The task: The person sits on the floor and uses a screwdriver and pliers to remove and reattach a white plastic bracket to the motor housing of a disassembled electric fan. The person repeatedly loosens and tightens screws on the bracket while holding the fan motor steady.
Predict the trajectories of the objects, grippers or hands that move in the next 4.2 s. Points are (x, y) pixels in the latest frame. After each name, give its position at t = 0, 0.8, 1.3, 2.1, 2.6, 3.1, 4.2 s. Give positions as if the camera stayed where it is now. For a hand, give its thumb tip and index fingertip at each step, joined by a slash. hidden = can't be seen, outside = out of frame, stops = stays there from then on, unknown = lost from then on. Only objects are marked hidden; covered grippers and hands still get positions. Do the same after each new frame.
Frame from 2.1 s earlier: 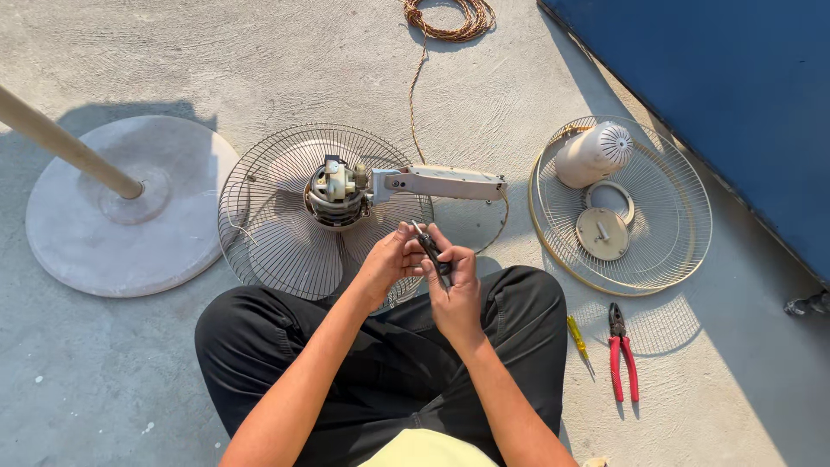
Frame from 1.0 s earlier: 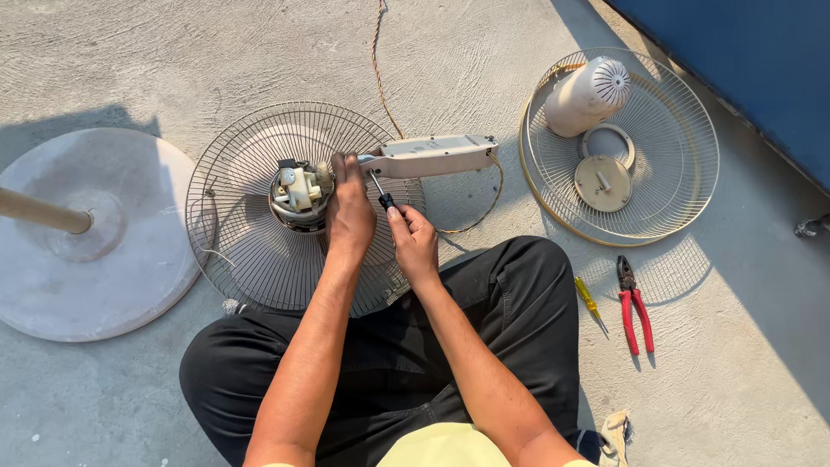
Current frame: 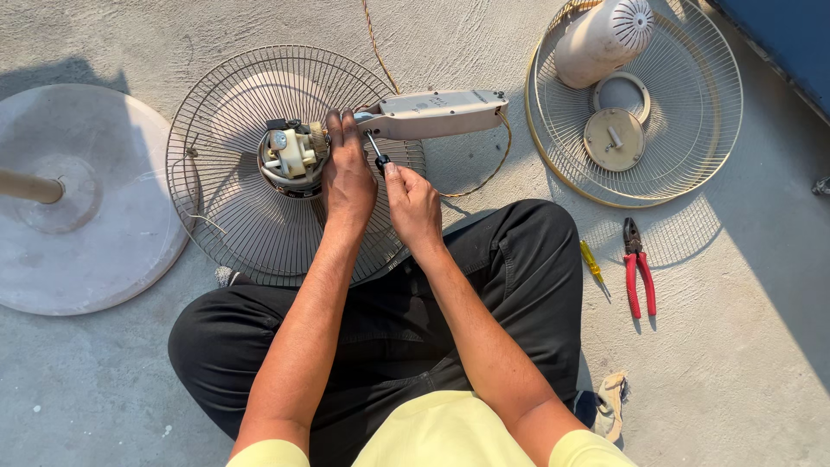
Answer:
black-handled screwdriver: (381, 160) (378, 163) (366, 156) (363, 159) (362, 158) (374, 164) (361, 168)
fan motor with blades and wire guard: (294, 160) (290, 170) (276, 159) (279, 164) (277, 164) (287, 171) (290, 178)
white plastic fan bracket: (436, 114) (422, 123) (404, 108) (404, 108) (402, 105) (419, 112) (417, 121)
left hand: (355, 157)/(343, 112) (274, 73)/(305, 80) (302, 86)/(325, 113) (307, 98)/(326, 117) (301, 103)/(325, 118) (326, 140)/(339, 113) (332, 153)/(341, 134)
right hand: (388, 165)/(385, 184) (376, 165)/(387, 173) (369, 151)/(366, 176) (358, 153)/(375, 154) (359, 157)/(369, 159) (380, 161)/(394, 151) (356, 174)/(369, 174)

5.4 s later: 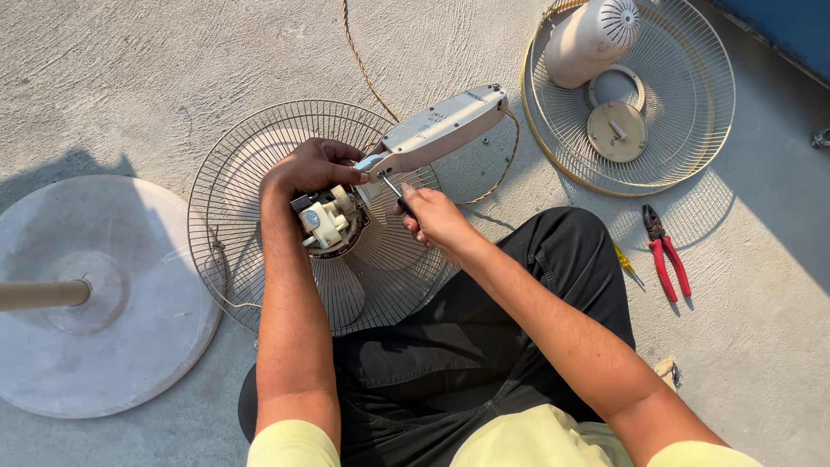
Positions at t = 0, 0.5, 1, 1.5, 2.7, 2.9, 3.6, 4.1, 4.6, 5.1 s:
black-handled screwdriver: (402, 202) (410, 210) (405, 207) (404, 208) (410, 186) (410, 199) (408, 211) stops
right hand: (401, 189)/(408, 213) (420, 195)/(407, 209) (411, 194)/(410, 210) (406, 192)/(394, 208) (401, 192)/(417, 172) (410, 175)/(398, 195) (417, 202)/(406, 208) (415, 203)/(397, 212) (414, 201)/(395, 213) (409, 200)/(391, 212)

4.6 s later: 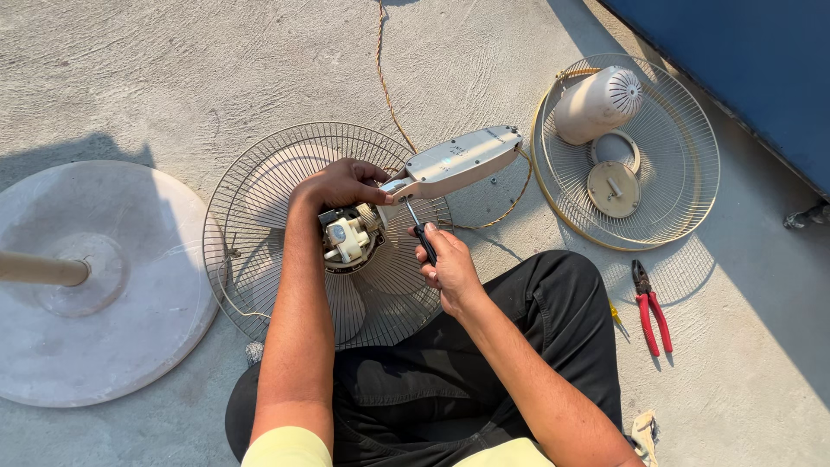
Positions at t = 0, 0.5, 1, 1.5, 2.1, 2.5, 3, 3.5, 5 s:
right hand: (431, 225)/(410, 235) (426, 224)/(407, 234) (425, 225)/(408, 234) (430, 222)/(409, 233) (429, 219)/(416, 231) (428, 223)/(434, 222) (440, 220)/(411, 233) (432, 234)/(410, 248) (409, 193)/(421, 188)

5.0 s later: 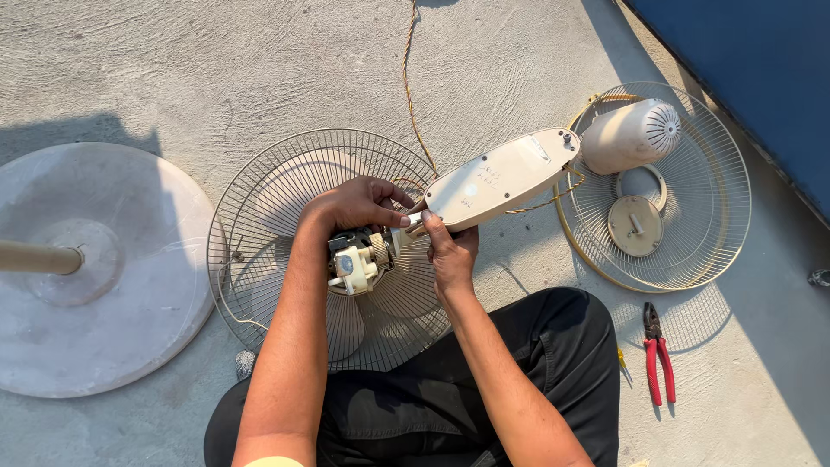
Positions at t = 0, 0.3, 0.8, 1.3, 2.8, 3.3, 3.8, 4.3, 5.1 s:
black-handled screwdriver: hidden hidden (445, 259) (500, 269) (439, 237) (434, 238) (435, 240) (541, 198) (555, 183)
fan motor with blades and wire guard: (357, 258) (357, 258) (359, 258) (356, 259) (358, 271) (368, 271) (366, 272) (359, 269) (356, 269)
white plastic fan bracket: (498, 179) (497, 180) (494, 204) (485, 195) (489, 194) (486, 198) stops
left hand: (409, 228)/(411, 206) (409, 227)/(410, 206) (409, 232)/(411, 207) (409, 232)/(408, 202) (406, 231)/(409, 215) (404, 236)/(405, 219) (406, 236)/(403, 224) (403, 237)/(397, 222) (400, 233)/(404, 216)
right hand: (431, 218)/(442, 212) (433, 215)/(439, 214) (449, 215)/(432, 222) (477, 277)/(478, 273) (430, 245)/(424, 210) (430, 243)/(423, 219) (429, 244)/(423, 223) (521, 213)/(517, 195) (548, 179)/(535, 153)

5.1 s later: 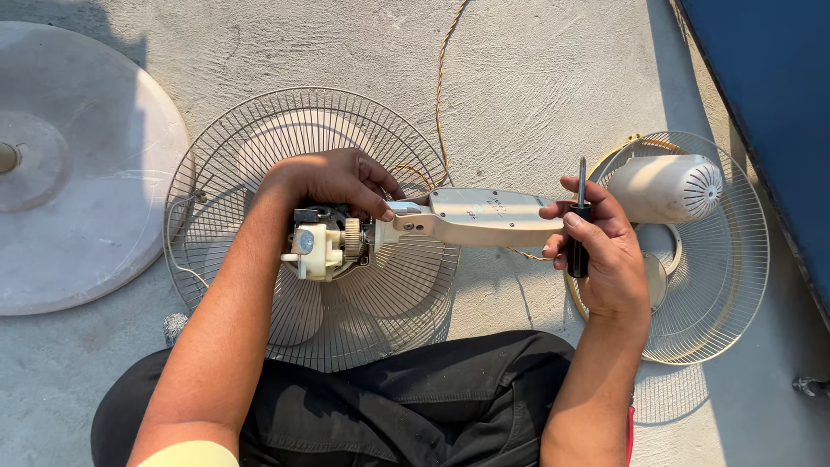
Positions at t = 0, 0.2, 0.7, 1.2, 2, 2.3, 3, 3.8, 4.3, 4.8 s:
black-handled screwdriver: (578, 226) (573, 222) (552, 215) (562, 171) (548, 172) (544, 187) (477, 197) (437, 196) (403, 234) (427, 251)
fan motor with blades and wire guard: (323, 241) (324, 242) (321, 242) (319, 236) (312, 215) (318, 207) (318, 190) (361, 104) (352, 142) (358, 171)
white plastic fan bracket: (488, 218) (487, 216) (483, 216) (482, 216) (472, 199) (472, 243) (460, 257) (390, 288) (346, 315) (339, 341)
left hand: (385, 219)/(398, 201) (385, 218)/(399, 201) (384, 219)/(397, 199) (383, 201)/(394, 184) (367, 308)/(269, 265) (369, 261)/(261, 223) (360, 228)/(270, 177) (347, 162)/(329, 62) (360, 253)/(342, 207) (336, 272)/(341, 230)
right hand: (572, 219)/(568, 184) (568, 218)/(561, 185) (546, 228)/(573, 192) (592, 179)/(596, 158) (534, 188)/(538, 200) (533, 204)/(541, 209) (466, 219)/(477, 218) (413, 216)/(409, 231) (376, 266)/(389, 255) (422, 273)/(412, 253)

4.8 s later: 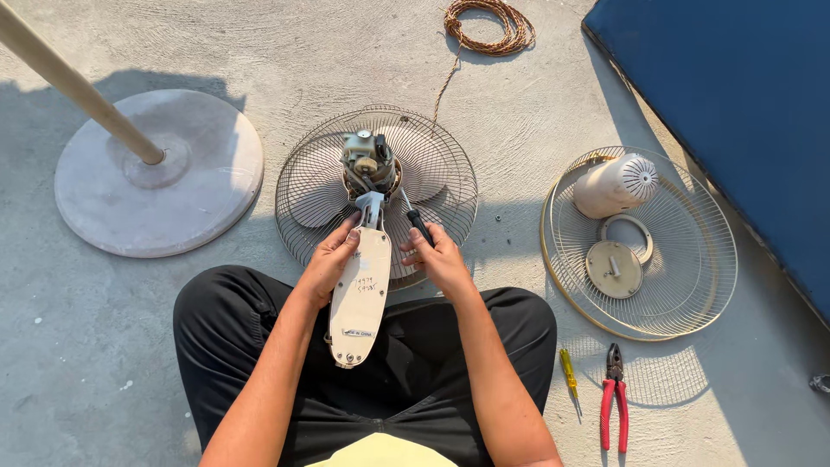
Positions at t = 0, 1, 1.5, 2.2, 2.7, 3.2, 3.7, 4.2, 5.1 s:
black-handled screwdriver: (416, 219) (410, 218) (438, 216) (427, 218) (451, 224) (440, 223) (408, 224) (413, 218) (426, 211)
right hand: (411, 227)/(410, 229) (419, 211)/(420, 219) (445, 212)/(444, 216) (433, 214)/(431, 218) (461, 218)/(455, 222) (450, 218)/(446, 221) (428, 217)/(425, 220) (422, 214)/(419, 216) (434, 208)/(430, 211)

